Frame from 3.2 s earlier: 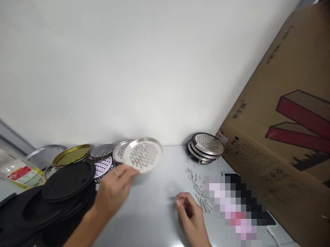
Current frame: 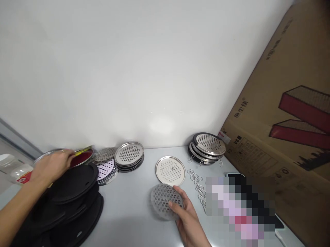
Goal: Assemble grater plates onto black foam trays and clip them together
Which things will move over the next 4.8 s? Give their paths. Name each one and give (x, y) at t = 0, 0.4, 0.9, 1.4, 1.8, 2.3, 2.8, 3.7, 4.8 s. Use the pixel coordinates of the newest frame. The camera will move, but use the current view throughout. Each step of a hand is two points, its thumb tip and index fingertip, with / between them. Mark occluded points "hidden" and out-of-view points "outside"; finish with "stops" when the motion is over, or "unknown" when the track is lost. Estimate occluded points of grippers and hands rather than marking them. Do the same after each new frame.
flat perforated grater plate: (166, 201) (177, 206) (174, 218) (154, 219) (151, 218) (151, 217) (151, 215) (154, 208) (155, 211)
gold round tin tray: (75, 154) (109, 167) (153, 219) (154, 219) (154, 220) (154, 219) (153, 218) (156, 213) (156, 215)
left hand: (74, 153)/(74, 156) (91, 194)/(102, 189) (142, 243)/(147, 236) (140, 246)/(142, 219) (140, 244)/(144, 227) (141, 245)/(144, 227) (141, 233)/(144, 219) (143, 226)/(150, 202) (142, 228)/(152, 199)
right hand: (173, 198)/(175, 186) (190, 195)/(185, 188) (184, 211)/(186, 194) (165, 221)/(164, 198) (162, 219)/(160, 194) (159, 219)/(159, 196) (153, 218)/(158, 195) (158, 234)/(171, 188) (158, 231)/(169, 188)

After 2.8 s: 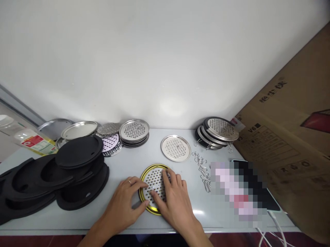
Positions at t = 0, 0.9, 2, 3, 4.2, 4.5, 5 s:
left hand: (143, 200)/(147, 189) (145, 194)/(153, 176) (145, 196)/(155, 174) (156, 188)/(157, 169) (163, 188)/(157, 175) (156, 188)/(153, 174) (152, 187)/(156, 181)
right hand: (156, 189)/(161, 171) (160, 202)/(176, 166) (160, 200)/(174, 166) (156, 217)/(168, 168) (156, 214)/(169, 167) (161, 215)/(173, 170) (166, 216)/(168, 187)

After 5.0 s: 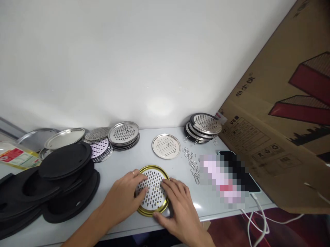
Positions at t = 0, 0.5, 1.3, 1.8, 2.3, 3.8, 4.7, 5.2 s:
rimmed silver perforated lid: (166, 146) (166, 146) (166, 146) (166, 146) (166, 146) (166, 146) (157, 190) (155, 188)
flat perforated grater plate: (152, 190) (151, 192) (152, 206) (154, 205) (154, 204) (156, 189) hidden hidden
gold round tin tray: (152, 191) (150, 194) (150, 208) (152, 206) (151, 206) (155, 190) hidden hidden
left hand: (143, 186)/(147, 181) (152, 177)/(156, 173) (151, 181)/(153, 185) (153, 187)/(161, 181) (157, 200)/(159, 185) (157, 158)/(160, 156) (142, 178)/(140, 181) (141, 176)/(140, 176)
right hand: (159, 213)/(159, 185) (157, 218)/(159, 184) (154, 231)/(156, 185) (154, 225)/(157, 184) (157, 226)/(158, 183) (158, 206)/(169, 178) (171, 191)/(170, 179) (169, 187)/(170, 175)

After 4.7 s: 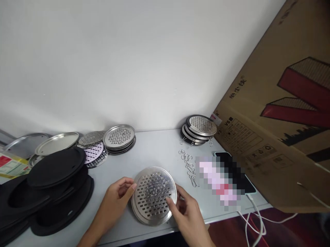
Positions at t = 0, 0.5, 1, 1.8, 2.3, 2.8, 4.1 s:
rimmed silver perforated lid: (154, 196) (152, 193) (154, 191) (153, 191) (151, 191) (150, 217) (164, 203)
round black foam tray: (57, 167) (57, 167) (57, 167) (57, 167) (55, 167) hidden (146, 212)
left hand: (138, 183)/(136, 186) (137, 181)/(137, 181) (154, 210)/(154, 175) (152, 208)/(151, 174) (76, 175)/(72, 167) unknown
right hand: (168, 196)/(167, 183) (166, 192)/(167, 179) (163, 195)/(163, 175) (162, 197)/(166, 176) (155, 229)/(157, 185) (161, 235)/(158, 215) (192, 213)/(168, 198)

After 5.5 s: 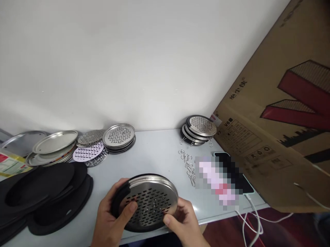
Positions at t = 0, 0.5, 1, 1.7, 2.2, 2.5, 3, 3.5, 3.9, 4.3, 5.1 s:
rimmed silver perforated lid: (148, 203) (162, 208) (177, 217) (178, 209) (170, 208) (166, 223) hidden hidden hidden hidden hidden
gold round tin tray: hidden (162, 202) (178, 210) (177, 196) (173, 199) (168, 218) (152, 222) hidden hidden hidden hidden
round black foam tray: (138, 202) (158, 197) (177, 204) (173, 203) (169, 203) (170, 207) (168, 210) (154, 182) (149, 178) stops
metal wire clip: hidden hidden hidden (156, 181) (156, 182) (157, 183) (157, 181) (135, 166) (128, 172) (129, 175) (123, 198)
left hand: (134, 199)/(130, 182) (147, 208)/(148, 196) (185, 176)/(189, 173) (148, 178)/(151, 180) (151, 182)/(154, 182) (148, 180)/(153, 178) (154, 179)/(154, 180) (132, 167)/(132, 167) (126, 174)/(126, 177) (127, 176)/(127, 178) (119, 199)/(123, 192)
right hand: (163, 214)/(164, 203) (169, 212)/(171, 199) (185, 228)/(184, 211) (184, 216)/(183, 215) (175, 216)/(176, 213) (180, 233)/(175, 209) (181, 224)/(174, 215) (153, 205)/(147, 188) (178, 169)/(177, 160) (185, 159)/(181, 161) (142, 206)/(142, 212)

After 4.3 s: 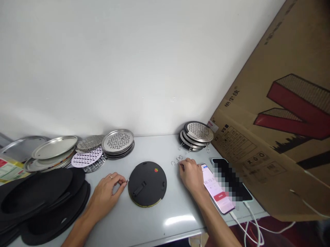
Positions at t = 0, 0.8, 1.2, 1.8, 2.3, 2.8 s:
metal wire clip: (126, 181) (120, 205) (118, 205) (115, 206) (121, 212) (129, 219)
small metal ring: hidden (140, 210) (134, 221) (110, 225) (104, 223) (116, 221)
left hand: (125, 183)/(124, 185) (116, 206)/(120, 199) (132, 232)/(136, 224) (108, 223)/(111, 222) (108, 219)/(108, 217) (119, 217)/(122, 218)
right hand: (183, 165)/(179, 167) (139, 213)/(139, 220) (130, 224)/(129, 231) (122, 224)/(116, 202) (127, 228)/(122, 216) (128, 217)/(130, 221)

